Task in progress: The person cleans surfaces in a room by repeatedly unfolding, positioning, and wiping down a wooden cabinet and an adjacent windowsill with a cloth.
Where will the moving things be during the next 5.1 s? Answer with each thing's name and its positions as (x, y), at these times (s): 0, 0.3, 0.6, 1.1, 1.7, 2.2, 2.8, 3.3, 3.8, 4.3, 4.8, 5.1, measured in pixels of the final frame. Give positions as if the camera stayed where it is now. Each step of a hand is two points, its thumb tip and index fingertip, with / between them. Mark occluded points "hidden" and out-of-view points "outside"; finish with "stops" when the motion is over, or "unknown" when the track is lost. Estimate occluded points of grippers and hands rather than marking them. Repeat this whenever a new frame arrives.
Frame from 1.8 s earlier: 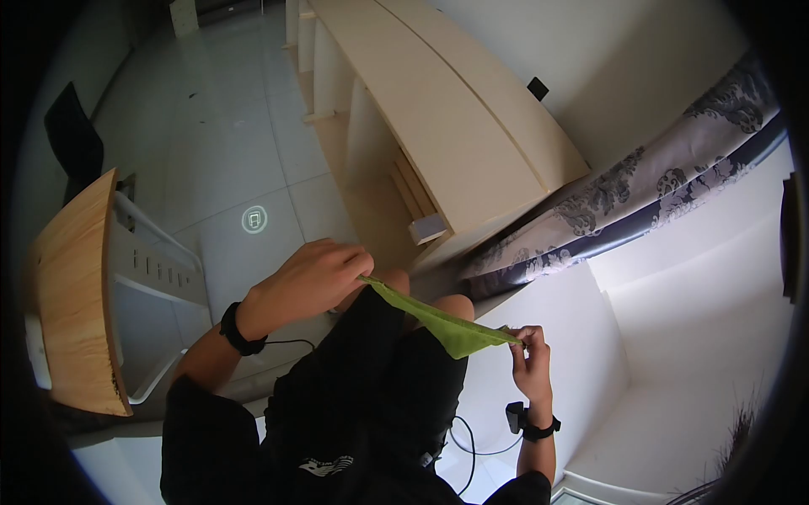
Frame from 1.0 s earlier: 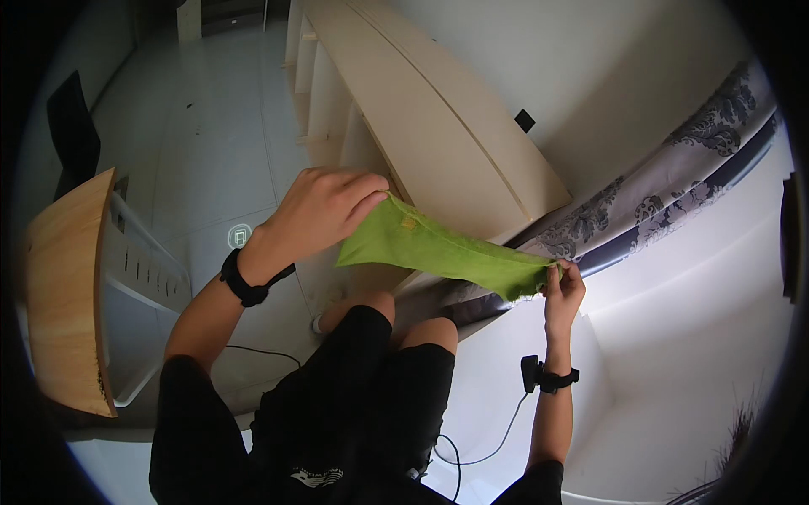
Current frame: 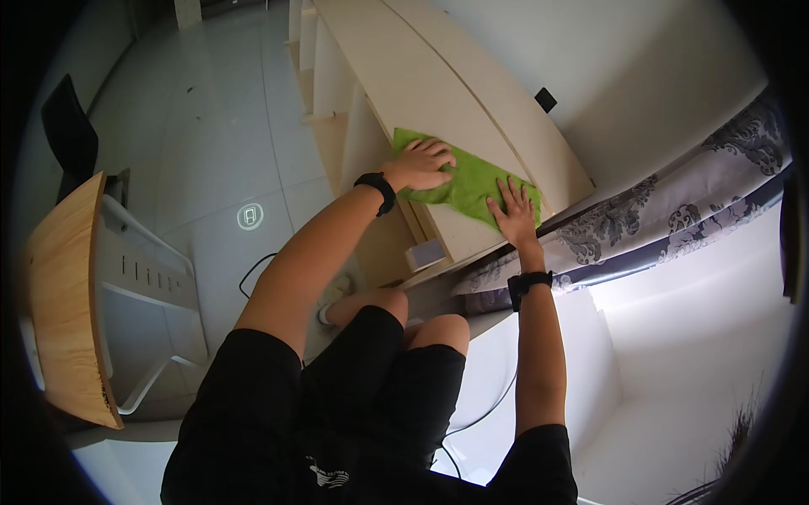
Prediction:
green cleaning cloth: (468, 182) (471, 179) (470, 194) (470, 199) (473, 202) (476, 206) (474, 216) (476, 217) (474, 221) (475, 210) stops
left hand: (451, 177)/(447, 164) (452, 174)/(451, 157) (448, 189)/(457, 171) (456, 194)/(459, 173) (455, 200)/(465, 177) (452, 203)/(464, 181) (451, 218)/(462, 192) (448, 220)/(460, 194) (450, 217)/(457, 191) (454, 207)/(465, 183) (455, 202)/(464, 177) (456, 204)/(459, 178)
right hand: (490, 200)/(500, 181) (491, 201)/(500, 180) (492, 217)/(500, 194) (493, 215)/(500, 198) (496, 220)/(502, 199) (497, 225)/(503, 205) (495, 237)/(501, 216) (495, 241)/(501, 220) (491, 240)/(498, 221) (501, 226)/(503, 207) (504, 223)/(507, 203) (493, 232)/(504, 214)

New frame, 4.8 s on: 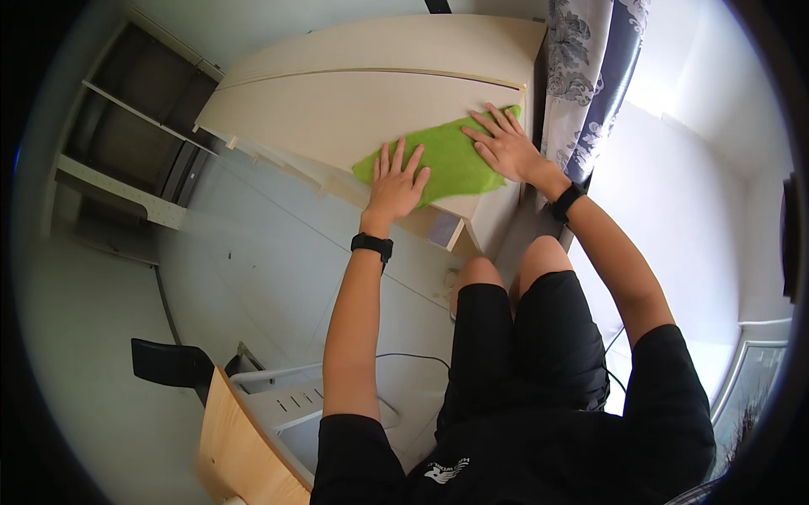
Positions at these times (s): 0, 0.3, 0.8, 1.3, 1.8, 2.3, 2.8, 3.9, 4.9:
green cleaning cloth: (446, 159) (446, 156) (450, 154) (453, 143) (453, 157) (475, 123) (480, 111) (457, 131) (456, 102)
right hand: (478, 146)/(468, 128) (474, 165)/(472, 139) (480, 143)/(473, 125) (477, 132)/(474, 114) (472, 167)/(468, 144) (493, 119)/(489, 105) (492, 123)/(490, 106) (466, 130)/(464, 111) (464, 110)/(464, 93)

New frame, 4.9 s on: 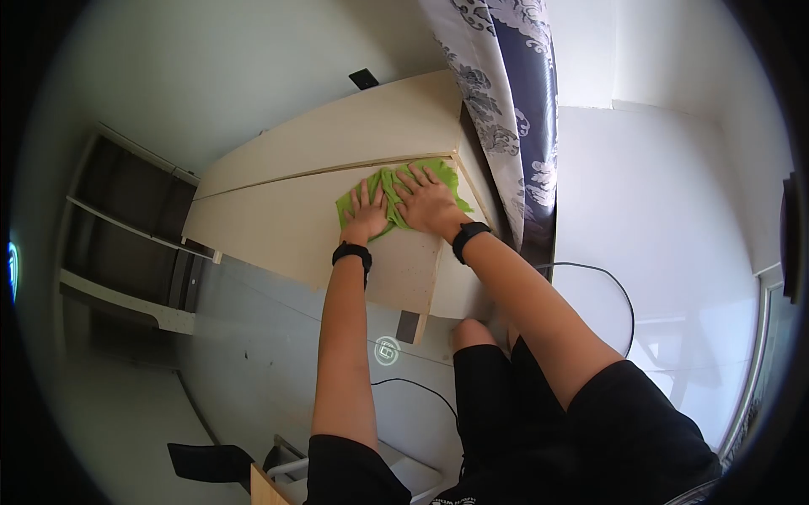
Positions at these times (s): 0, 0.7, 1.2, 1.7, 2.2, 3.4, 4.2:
green cleaning cloth: (392, 193) (386, 271) (362, 240) (348, 198) (298, 245) (407, 261) (383, 206)
right hand: (397, 204)/(395, 183) (398, 282)/(391, 255) (367, 242)/(362, 220) (367, 191)/(358, 179) (300, 246)/(298, 227) (417, 251)/(413, 214) (394, 196)/(394, 173)

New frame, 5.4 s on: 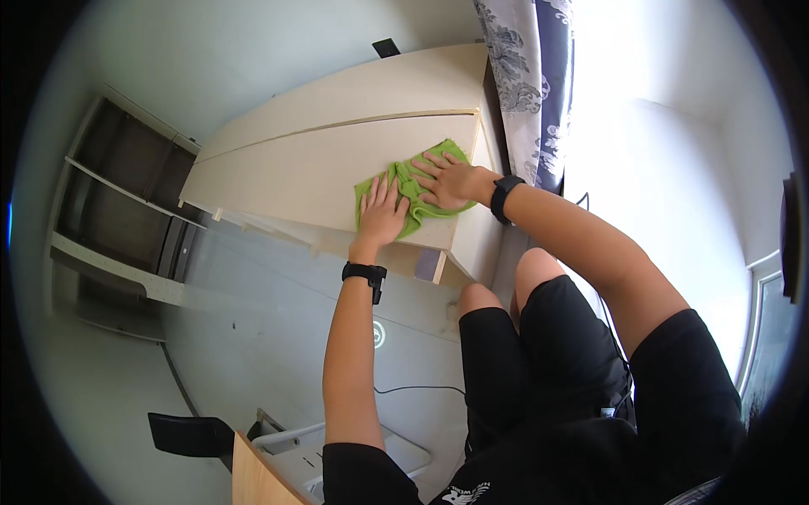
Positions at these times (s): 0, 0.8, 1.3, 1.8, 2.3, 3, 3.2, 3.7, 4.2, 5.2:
green cleaning cloth: (410, 188) (310, 169) (324, 178) (447, 209) (657, 285) (706, 319) (672, 282) (647, 266) (640, 255) (643, 255)
left hand: (405, 200)/(394, 177) (304, 181)/(296, 173) (322, 185)/(309, 177) (410, 221)/(402, 202) (550, 300)/(568, 283) (656, 279)/(668, 270) (628, 257)/(634, 254) (595, 203)/(598, 195) (590, 244)/(602, 235) (618, 269)/(631, 255)
right hand: (421, 198)/(414, 175) (316, 164)/(314, 147) (334, 170)/(332, 165) (463, 190)/(456, 176) (710, 287)/(709, 266) (735, 327)/(732, 326) (711, 310)/(711, 309) (695, 265)/(696, 258) (654, 283)/(652, 262) (651, 276)/(645, 258)

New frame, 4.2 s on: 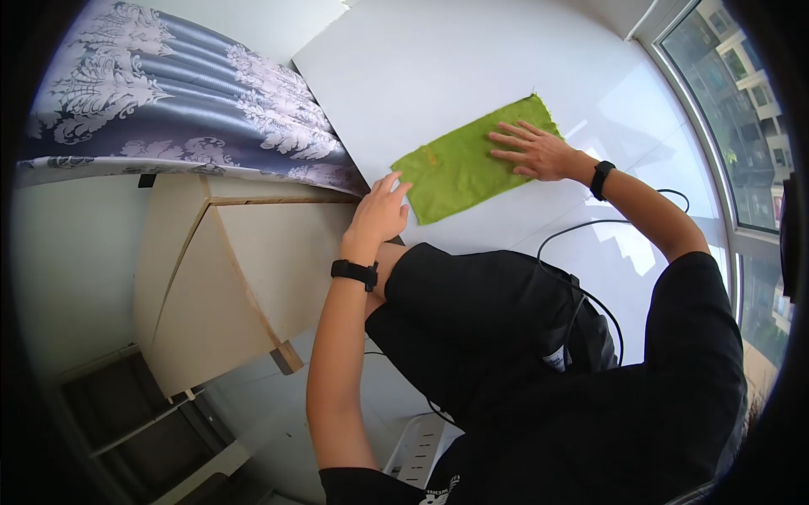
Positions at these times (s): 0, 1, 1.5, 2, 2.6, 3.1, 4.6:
green cleaning cloth: (470, 162) (479, 150) (456, 132) (441, 117) (441, 126) (417, 105) (347, 78)
left hand: (401, 207)/(408, 184) (461, 190)/(466, 162) (440, 162)/(441, 132) (431, 152)/(426, 123) (433, 165)/(428, 133) (407, 133)/(402, 105) (349, 94)/(339, 80)
right hand: (515, 170)/(494, 152) (505, 167)/(483, 152) (470, 137)/(450, 124) (457, 128)/(437, 118) (458, 142)/(439, 130) (427, 115)/(410, 105) (361, 76)/(344, 72)

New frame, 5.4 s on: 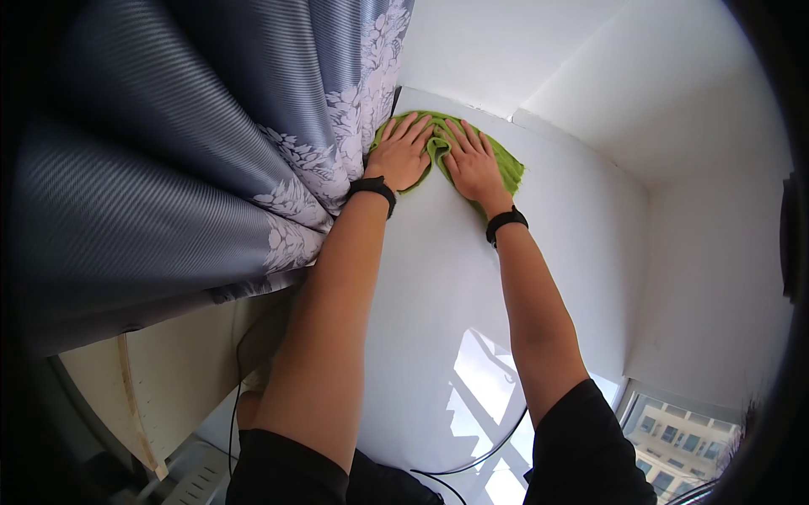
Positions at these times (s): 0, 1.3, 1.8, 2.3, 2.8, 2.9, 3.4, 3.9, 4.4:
green cleaning cloth: (440, 144) (458, 151) (443, 170) (439, 179) (440, 284) (425, 276) (463, 240) outside outside
left hand: (425, 154)/(428, 127) (436, 158)/(426, 129) (431, 189)/(421, 155) (427, 199)/(420, 163) (406, 297)/(398, 290) (373, 312)/(360, 301) outside outside outside
right hand: (446, 155)/(442, 130) (448, 152)/(447, 135) (445, 181)/(438, 148) (445, 198)/(438, 162) (456, 261)/(470, 255) (468, 241)/(478, 230) (502, 233)/(506, 226) outside outside

